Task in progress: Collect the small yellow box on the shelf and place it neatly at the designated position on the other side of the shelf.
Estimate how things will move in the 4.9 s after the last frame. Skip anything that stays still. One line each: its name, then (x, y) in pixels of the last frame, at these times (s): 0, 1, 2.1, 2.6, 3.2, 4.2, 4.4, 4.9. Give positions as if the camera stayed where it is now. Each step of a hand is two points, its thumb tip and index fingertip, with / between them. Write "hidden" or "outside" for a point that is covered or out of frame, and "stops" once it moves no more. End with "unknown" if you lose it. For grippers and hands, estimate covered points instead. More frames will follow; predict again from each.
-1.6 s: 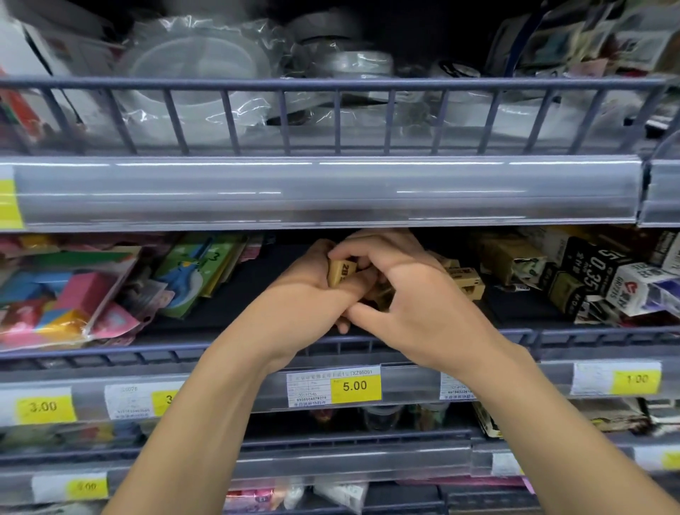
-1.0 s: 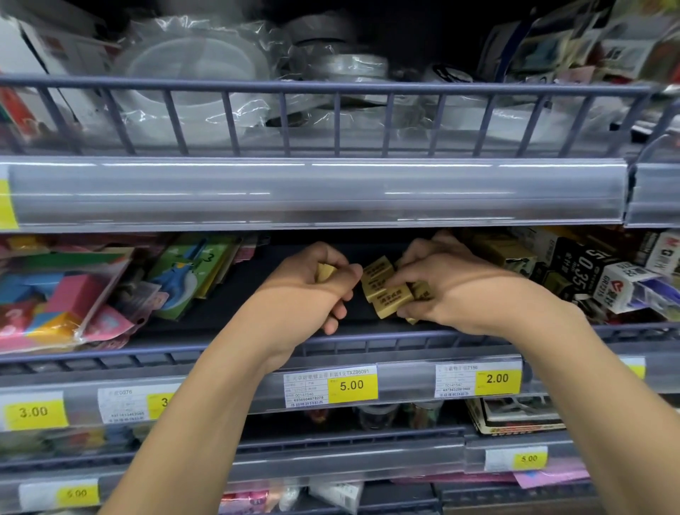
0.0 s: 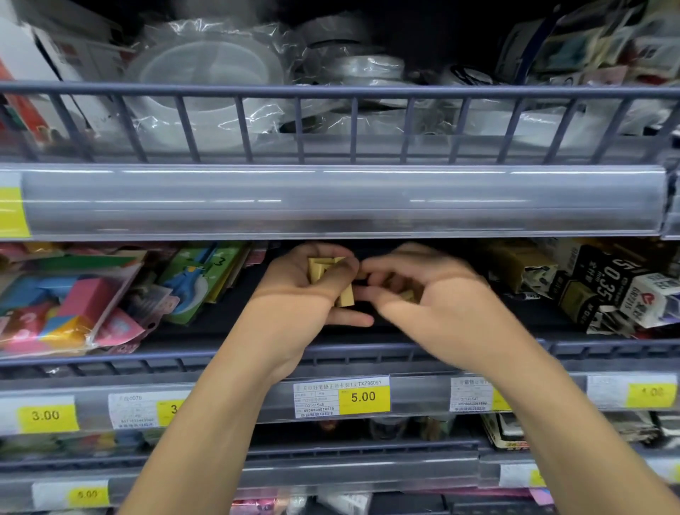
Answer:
bunch of small yellow boxes: (329, 276) (325, 279) (326, 273) (324, 280) outside outside outside hidden
small yellow box: hidden hidden (384, 279) (387, 262) outside outside outside outside
left hand: (352, 262)/(352, 256) (363, 254)/(347, 261) (349, 289)/(354, 265) (354, 285)/(355, 267) outside outside outside unknown
right hand: (368, 290)/(354, 270) (382, 277)/(385, 255) (383, 278)/(369, 252) (381, 273)/(375, 258) outside/(380, 486) outside outside outside

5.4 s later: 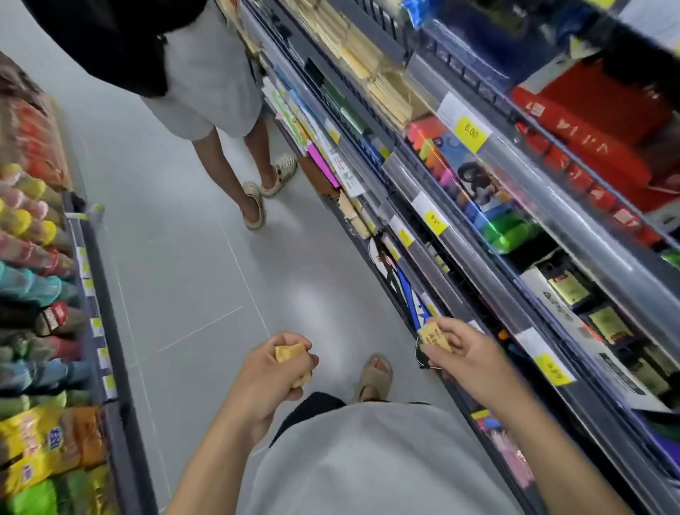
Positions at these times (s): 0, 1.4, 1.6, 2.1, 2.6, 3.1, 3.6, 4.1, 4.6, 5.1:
bunch of small yellow boxes: (293, 359) outside outside outside outside outside outside outside outside outside
small yellow box: (435, 338) outside outside outside outside outside outside outside stops
left hand: (316, 361)/(313, 350) outside outside outside unknown
right hand: (425, 349)/(424, 324) outside outside outside outside unknown

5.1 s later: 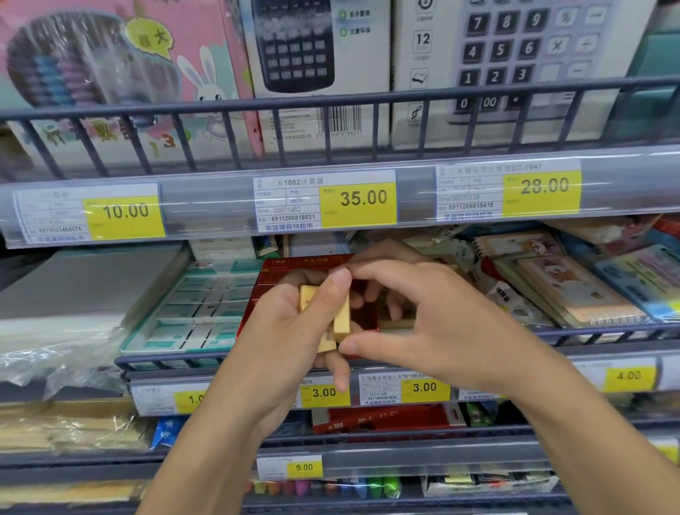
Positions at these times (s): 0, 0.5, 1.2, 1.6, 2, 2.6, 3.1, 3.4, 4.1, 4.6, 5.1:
bunch of small yellow boxes: (323, 313) (298, 318) (288, 308) (288, 300) (306, 307) (331, 308) hidden hidden hidden hidden hidden
small yellow box: (341, 313) (350, 308) (373, 276) (408, 315) (401, 330) stops
small yellow box: hidden hidden hidden hidden hidden (351, 303) (365, 289) (378, 285) (429, 277) (427, 279) hidden
small yellow box: hidden hidden hidden hidden hidden hidden (314, 303) (315, 298) (314, 282) (329, 279) (350, 280)
left hand: (345, 272)/(355, 300) (343, 304)/(340, 302) (331, 280)/(332, 298) (332, 296)/(327, 299) (331, 306)/(323, 309) (350, 265)/(376, 320) (348, 289)/(351, 307) (348, 280)/(352, 302) (333, 287)/(340, 276) (343, 288)/(347, 266) (357, 281)/(359, 267)
right hand: (340, 341)/(331, 288) (342, 337)/(324, 263) (383, 298)/(369, 262) (420, 311)/(411, 303) (407, 331)/(400, 320) (365, 329)/(347, 271) (365, 326)/(363, 262) (378, 298)/(370, 268) (429, 276)/(419, 264) (423, 281)/(412, 282) (372, 301)/(356, 267)

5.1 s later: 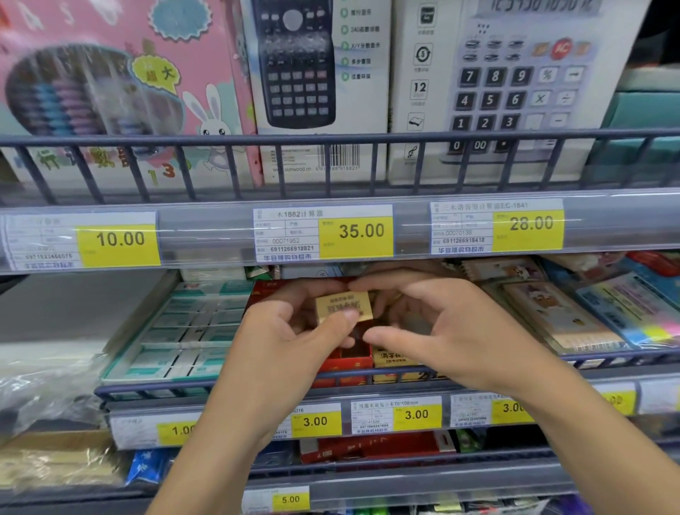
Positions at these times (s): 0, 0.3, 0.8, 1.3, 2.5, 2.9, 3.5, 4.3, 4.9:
small yellow box: (344, 308) (354, 309) (362, 299) (384, 299) hidden hidden hidden hidden hidden
left hand: (351, 309)/(353, 295) (347, 316)/(345, 296) (343, 303)/(331, 290) (349, 361)/(342, 364) outside outside outside outside outside
right hand: (366, 329)/(350, 295) (374, 306)/(370, 283) (371, 314)/(363, 293) (387, 301)/(376, 286) outside outside outside outside outside

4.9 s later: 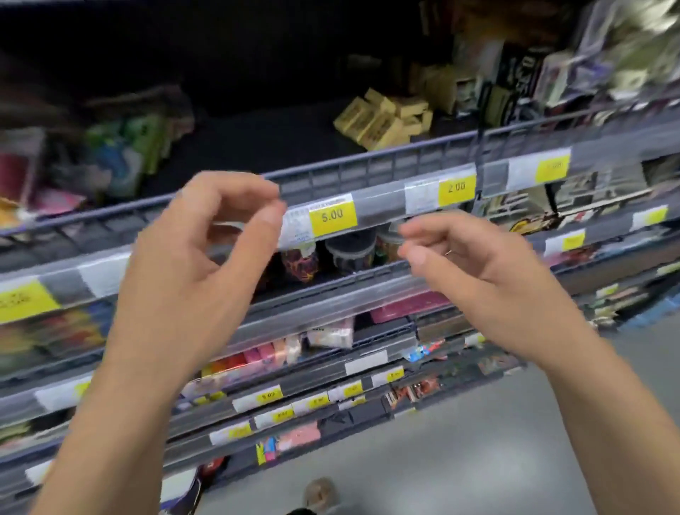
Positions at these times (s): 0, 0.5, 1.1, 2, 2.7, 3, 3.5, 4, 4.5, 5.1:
bunch of small yellow boxes: hidden hidden (334, 108) (282, 106) (278, 108) (280, 105) (262, 95) (272, 103) (272, 105) (265, 88)
small yellow box: hidden hidden hidden hidden hidden (351, 119) (302, 78) hidden hidden hidden
left hand: (270, 205)/(278, 192) (286, 150)/(283, 170) (351, 99)/(336, 94) (309, 100)/(305, 97) (295, 110)/(293, 88) (301, 107)/(303, 94) (303, 59)/(287, 84) (298, 110)/(295, 91) (305, 99)/(293, 92) (299, 88)/(305, 60)
right hand: (412, 255)/(400, 238) (373, 132)/(390, 119) (351, 113)/(345, 90) (352, 124)/(352, 101) (309, 118)/(302, 80) (362, 113)/(334, 90) (310, 102)/(302, 80) (304, 119)/(294, 77) (379, 110)/(370, 93) (293, 105)/(277, 73)

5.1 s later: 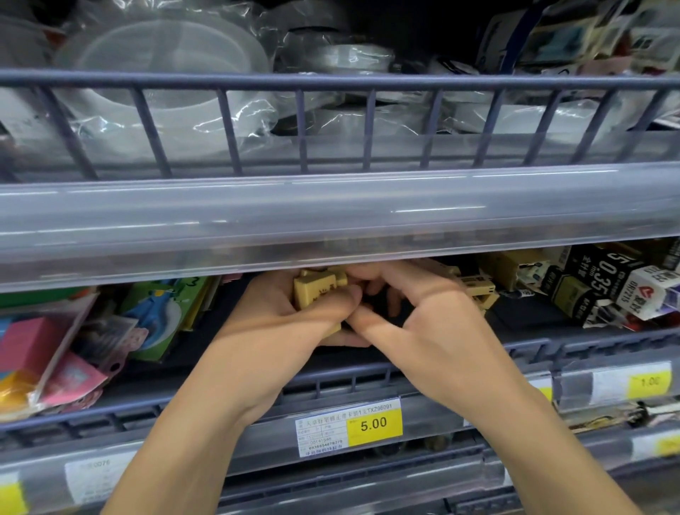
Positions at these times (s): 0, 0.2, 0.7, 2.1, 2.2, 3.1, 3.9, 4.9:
bunch of small yellow boxes: (320, 291) (320, 294) (321, 294) (319, 294) (320, 294) (322, 309) outside hidden
small yellow box: hidden hidden hidden hidden (477, 294) (452, 300) outside outside
left hand: (356, 292)/(366, 269) (356, 299)/(359, 277) (357, 303)/(355, 279) (354, 302)/(350, 272) (353, 304)/(351, 273) (363, 316)/(359, 287) outside unknown
right hand: (347, 307)/(334, 275) (356, 315)/(335, 264) (476, 287)/(448, 267) (440, 290)/(427, 266) (458, 304)/(436, 268) (445, 308)/(445, 293) outside outside

